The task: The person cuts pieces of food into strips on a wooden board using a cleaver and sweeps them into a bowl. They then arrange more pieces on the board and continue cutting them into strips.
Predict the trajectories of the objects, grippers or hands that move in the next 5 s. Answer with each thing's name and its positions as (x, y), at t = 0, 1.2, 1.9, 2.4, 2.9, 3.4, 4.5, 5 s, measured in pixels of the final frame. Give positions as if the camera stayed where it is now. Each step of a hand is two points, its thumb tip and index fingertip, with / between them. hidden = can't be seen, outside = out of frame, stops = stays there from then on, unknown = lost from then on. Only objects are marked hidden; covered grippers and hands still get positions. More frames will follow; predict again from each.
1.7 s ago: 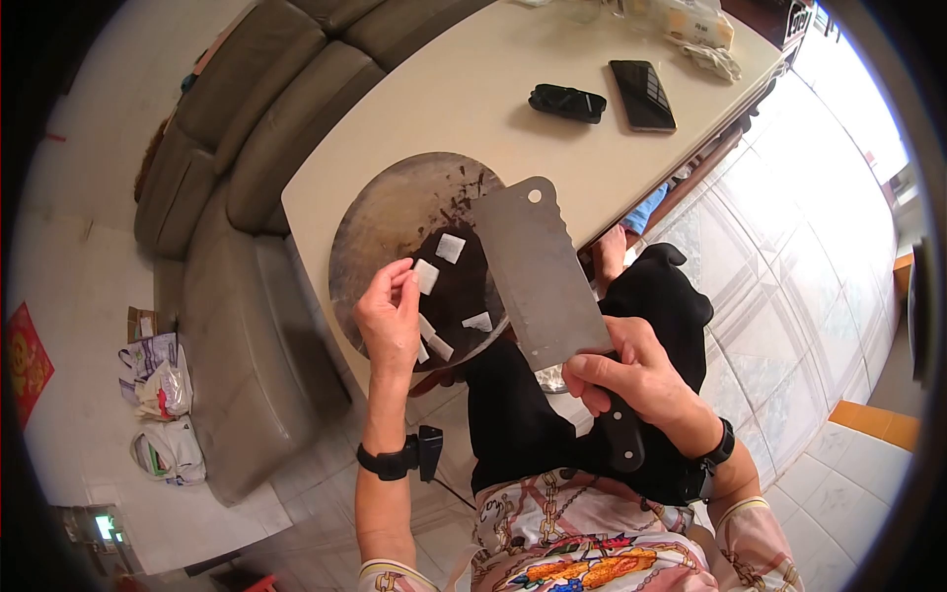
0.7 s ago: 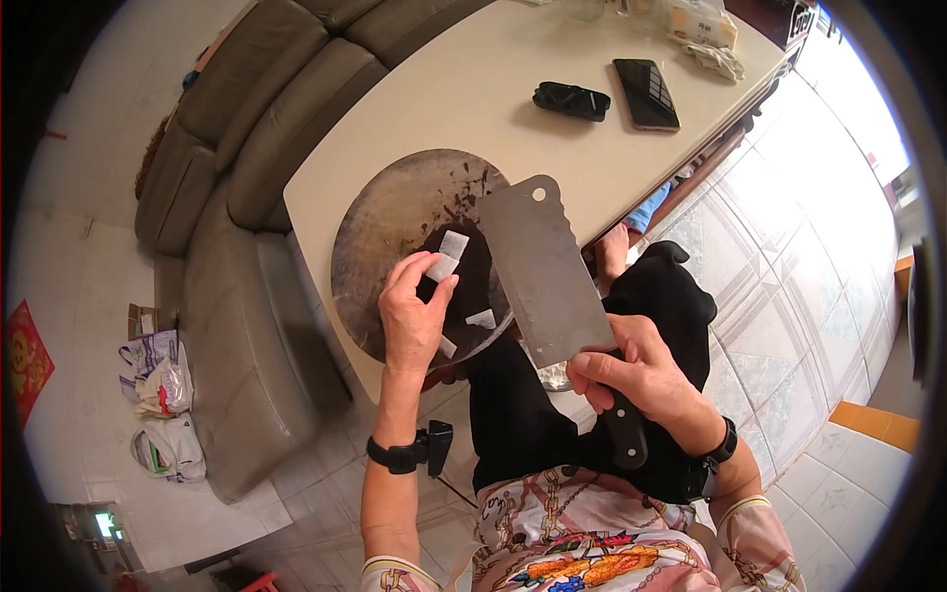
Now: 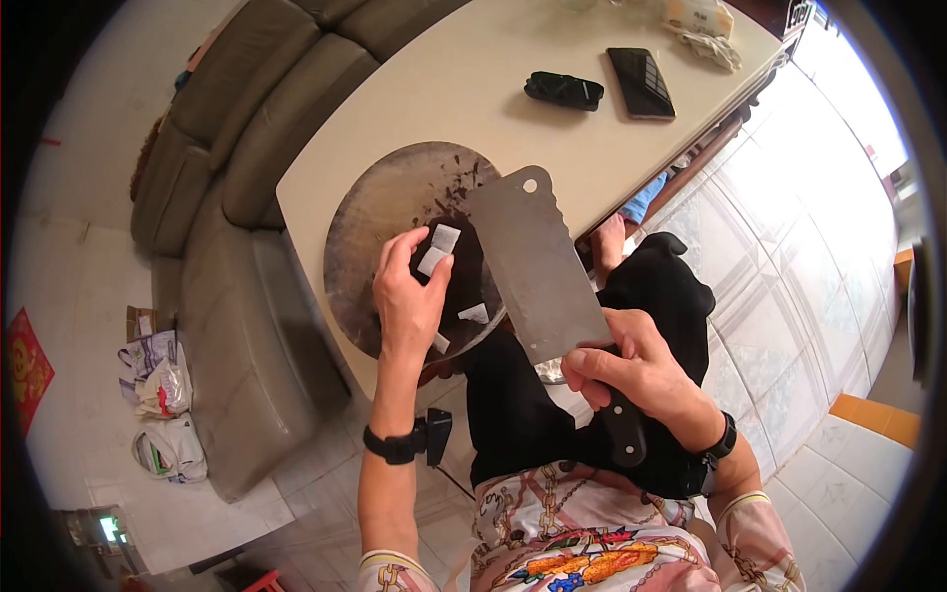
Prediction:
steel cleaver with black handle: (543, 278) hidden (553, 274) (555, 277) (560, 277) (561, 274) stops
narrow white coconut piece: (441, 342) (441, 342) (441, 342) (434, 333) (417, 297) stops
narrow white coconut piece: (419, 347) (419, 347) (419, 347) (419, 347) (419, 347) (416, 341) (410, 306) (410, 306)
left hand: (442, 256)/(421, 228) (433, 290)/(406, 260) (426, 290)/(405, 266) (440, 349)/(426, 318) (419, 310)/(399, 275) (412, 357)/(400, 325) (476, 322)/(472, 293) (459, 303)/(463, 290)

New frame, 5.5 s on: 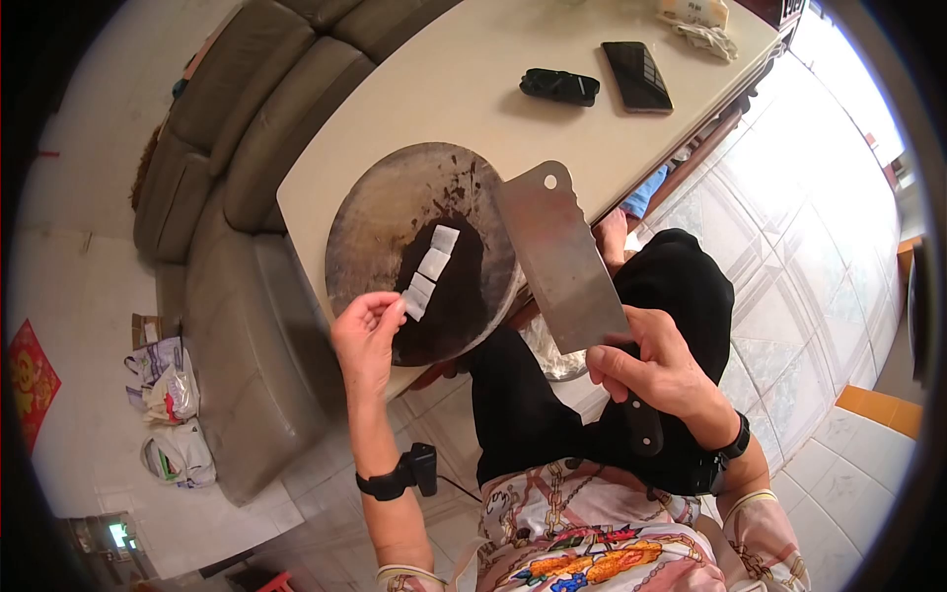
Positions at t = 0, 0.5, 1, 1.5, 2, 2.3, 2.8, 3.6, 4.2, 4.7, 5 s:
steel cleaver with black handle: (565, 272) (565, 271) (561, 273) (561, 276) (558, 279) (555, 280) (545, 283) (546, 288) (544, 292) stops
triangular white coconut piece: (404, 302) (456, 217) (449, 220) stops
left hand: (398, 302)/(395, 297) (443, 213)/(442, 208) (434, 221)/(436, 214) (433, 222)/(438, 215) (428, 220)/(428, 207) (397, 272)/(397, 261) (397, 281)/(411, 252) (391, 287)/(413, 257) (370, 302)/(397, 270) (357, 294)/(387, 265) (363, 275)/(394, 255)

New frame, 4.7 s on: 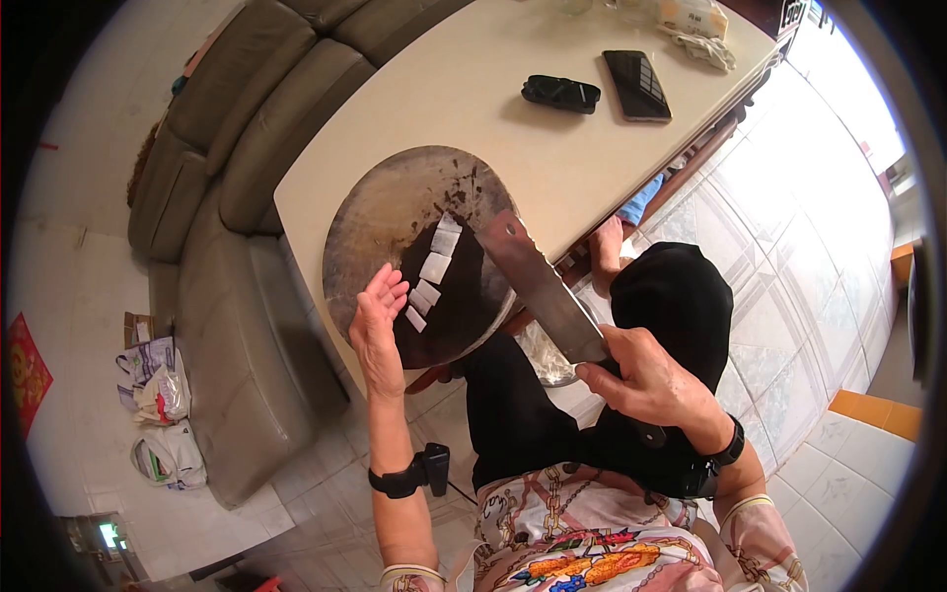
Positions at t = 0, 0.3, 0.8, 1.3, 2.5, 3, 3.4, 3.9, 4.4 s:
steel cleaver with black handle: (549, 297) (545, 299) (547, 300) (548, 302) (545, 309) (543, 309) (546, 310) (532, 297) (521, 270)
left hand: (358, 294)/(387, 266) (365, 275)/(394, 256) (416, 312)/(391, 279) (423, 325)/(401, 291) (428, 314)/(403, 282) (428, 294)/(403, 266) (377, 265)/(376, 252) stops
right hand: (581, 371)/(611, 370) (579, 373)/(613, 371) (583, 373)/(616, 371) (585, 375)/(616, 368) (587, 380)/(609, 369) (590, 380)/(607, 368) (581, 381)/(603, 372) (567, 368)/(593, 361) (549, 342)/(556, 341)

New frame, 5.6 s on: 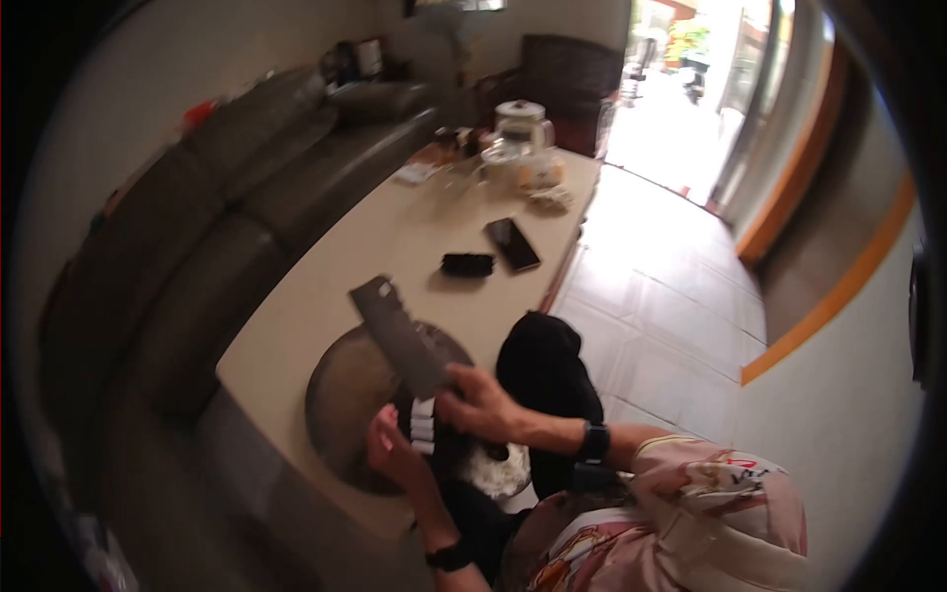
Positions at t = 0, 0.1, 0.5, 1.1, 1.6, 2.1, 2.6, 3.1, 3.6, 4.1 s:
steel cleaver with black handle: (405, 342) (408, 329) (438, 282) (424, 363) (414, 373) (409, 376) (407, 377) (412, 377) (424, 362) (416, 370)
left hand: (382, 417)/(390, 410) (381, 415)/(390, 407) (397, 397)/(391, 393) (441, 386)/(431, 372) stops
right hand: (440, 395)/(437, 397) (443, 378)/(434, 379) (470, 315)/(469, 326) (483, 372)/(475, 364) (479, 377)/(468, 365) (470, 379)/(464, 370) (468, 381)/(462, 372) (476, 381)/(467, 371) (470, 368)/(465, 359) (480, 374)/(469, 365)

